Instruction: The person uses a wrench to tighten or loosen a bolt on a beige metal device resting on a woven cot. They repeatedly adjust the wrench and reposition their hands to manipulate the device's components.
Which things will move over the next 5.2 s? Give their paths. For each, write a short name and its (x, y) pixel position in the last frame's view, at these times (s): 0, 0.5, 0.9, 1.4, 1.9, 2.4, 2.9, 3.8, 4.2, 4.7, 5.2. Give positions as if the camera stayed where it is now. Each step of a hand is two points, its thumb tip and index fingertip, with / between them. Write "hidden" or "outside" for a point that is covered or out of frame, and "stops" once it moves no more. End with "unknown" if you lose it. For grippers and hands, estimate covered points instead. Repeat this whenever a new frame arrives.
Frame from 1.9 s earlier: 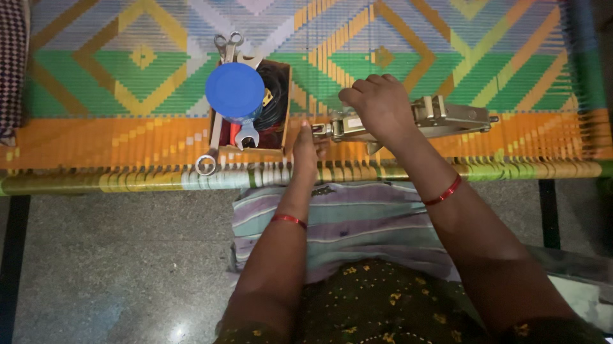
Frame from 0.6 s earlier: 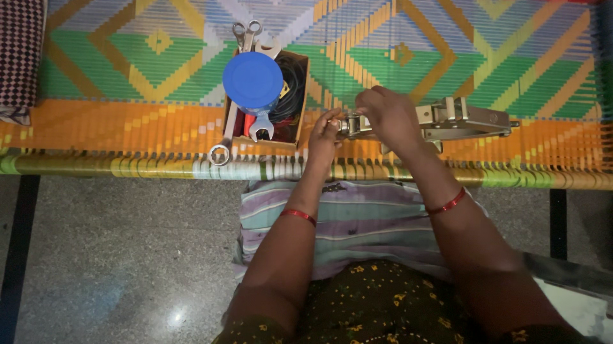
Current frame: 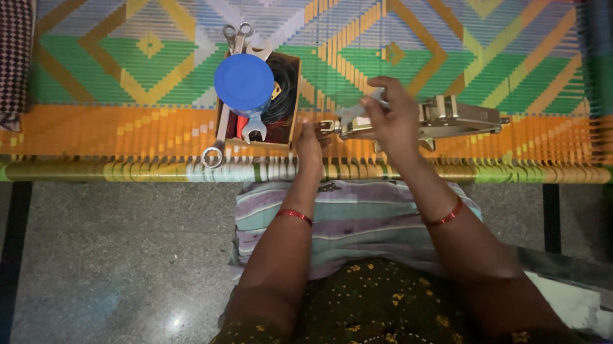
flat silver open-ended wrench: (377, 97) (337, 111) (325, 111) (333, 145) (338, 145) (329, 136) (327, 135) (331, 131) (332, 131) (345, 134) (343, 112)
left hand: (305, 121)/(322, 124) (308, 122)/(321, 122) (309, 118)/(322, 123) (310, 117)/(322, 127) (303, 115)/(323, 119) (317, 112)/(327, 120) (331, 134)/(329, 131) (338, 134)/(319, 110) (339, 137)/(315, 106) (313, 115)/(322, 109) (310, 115)/(323, 115)
right hand: (366, 99)/(371, 84) (340, 95)/(340, 74) (323, 101)/(328, 96) (336, 157)/(342, 152) (339, 157)/(343, 143) (328, 158)/(335, 136) (326, 161)/(332, 143) (333, 152)/(335, 140) (333, 151)/(338, 147) (351, 146)/(347, 129) (350, 114)/(346, 101)

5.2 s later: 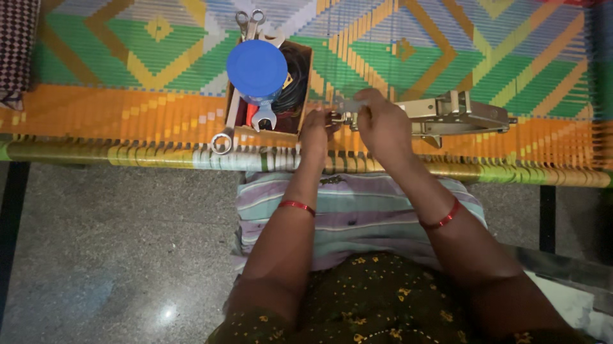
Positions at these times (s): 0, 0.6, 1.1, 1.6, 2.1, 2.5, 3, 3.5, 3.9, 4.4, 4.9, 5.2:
flat silver open-ended wrench: (356, 105) (346, 122) (343, 129) (362, 110) (402, 104) (399, 107) (476, 68) (453, 70) (448, 71) stops
left hand: (318, 109)/(331, 110) (320, 108)/(331, 113) (327, 115)/(335, 114) (327, 114)/(333, 113) (339, 118)/(343, 123) (337, 121)/(340, 125) (337, 125)/(333, 112) (335, 122)/(331, 114) (332, 120)/(327, 122) (318, 107)/(324, 126) (325, 114)/(330, 125) (322, 115)/(329, 128)
right hand: (363, 108)/(360, 94) (349, 129)/(353, 115) (343, 142)/(347, 128) (371, 113)/(376, 101) (422, 101)/(427, 88) (421, 101)/(424, 90) (507, 71)/(508, 67) (473, 69)/(476, 65) (470, 67)/(471, 63) (469, 66)/(471, 61) (467, 67)/(469, 63) (466, 69)/(468, 65)

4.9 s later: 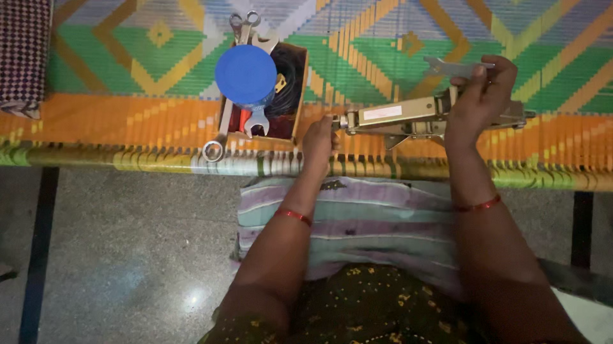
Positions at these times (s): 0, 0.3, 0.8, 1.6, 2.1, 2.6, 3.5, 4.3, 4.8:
left hand: (328, 116)/(335, 128) (326, 117)/(334, 131) (328, 119)/(335, 126) (318, 121)/(320, 114) (324, 120)/(326, 111) (323, 122)/(323, 112) (324, 117)/(324, 116) (339, 128)/(335, 113) (329, 118)/(337, 131)

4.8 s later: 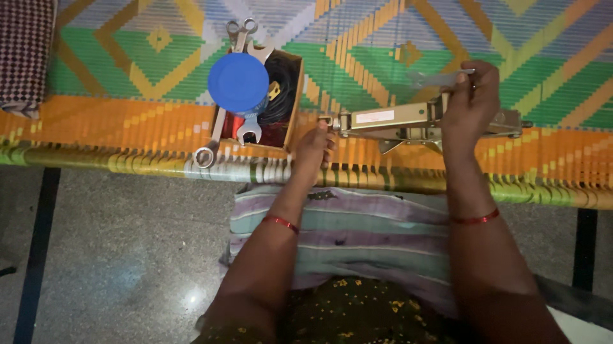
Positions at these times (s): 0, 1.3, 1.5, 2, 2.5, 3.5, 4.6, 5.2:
flat silver open-ended wrench: (442, 78) (478, 69) (453, 79) (354, 128) (350, 130) (352, 129) (368, 135) (364, 127)
left hand: (324, 123)/(333, 136) (319, 123)/(325, 120) (318, 121)/(323, 119) (319, 119)/(327, 118) (318, 117)/(333, 126) stops
right hand: (463, 73)/(466, 67) (508, 62)/(516, 53) (474, 89)/(484, 77) (361, 126)/(358, 117) (353, 128)/(352, 120) (360, 122)/(365, 116) (381, 144)/(377, 138) (382, 129)/(375, 119)

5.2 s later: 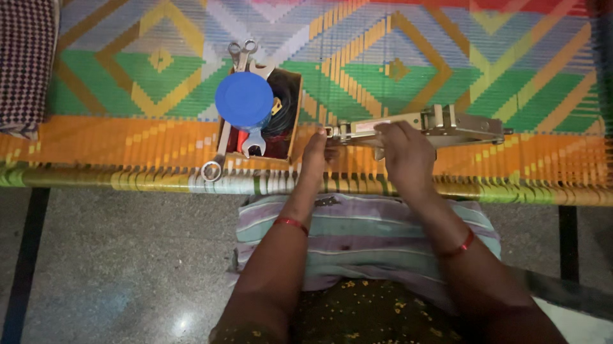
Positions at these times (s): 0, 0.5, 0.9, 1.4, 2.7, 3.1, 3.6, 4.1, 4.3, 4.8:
flat silver open-ended wrench: (370, 137) (356, 117) (355, 116) (349, 115) (382, 100) (357, 111) (345, 114) (347, 119) (346, 118) (349, 103)
right hand: (386, 138)/(380, 129) (367, 112)/(356, 105) (368, 111)/(355, 106) (358, 111)/(347, 107) (395, 96)/(393, 91) (363, 104)/(357, 99) (347, 109)/(338, 104) (361, 117)/(348, 109) (360, 113)/(347, 107) (356, 91)/(349, 87)

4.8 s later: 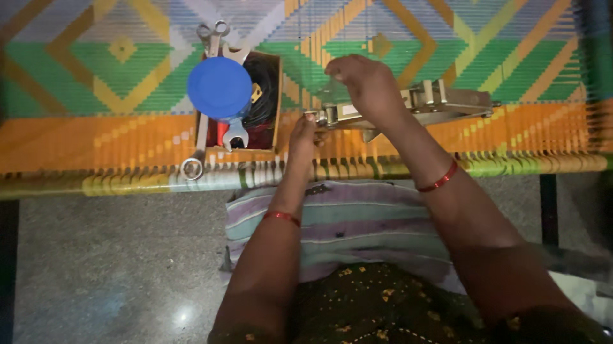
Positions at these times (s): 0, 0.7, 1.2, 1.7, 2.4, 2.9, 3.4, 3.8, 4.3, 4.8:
flat silver open-ended wrench: (331, 86) (556, 82) (522, 107) (529, 97) (521, 100) (515, 100) (514, 100) (512, 100) (515, 97) (518, 98)
left hand: (311, 116)/(320, 116) (310, 116)/(316, 121) (304, 116)/(309, 116) (307, 115)/(311, 114) (353, 120)/(335, 97) (348, 120)/(338, 97) stops
right hand: (338, 73)/(330, 68) (571, 78)/(593, 68) (546, 100)/(560, 87) (537, 89)/(556, 80) (524, 82)/(543, 89) (517, 83)/(537, 86) (521, 84)/(540, 87) (510, 87)/(537, 83) (516, 89)/(542, 78) (511, 89)/(535, 87)

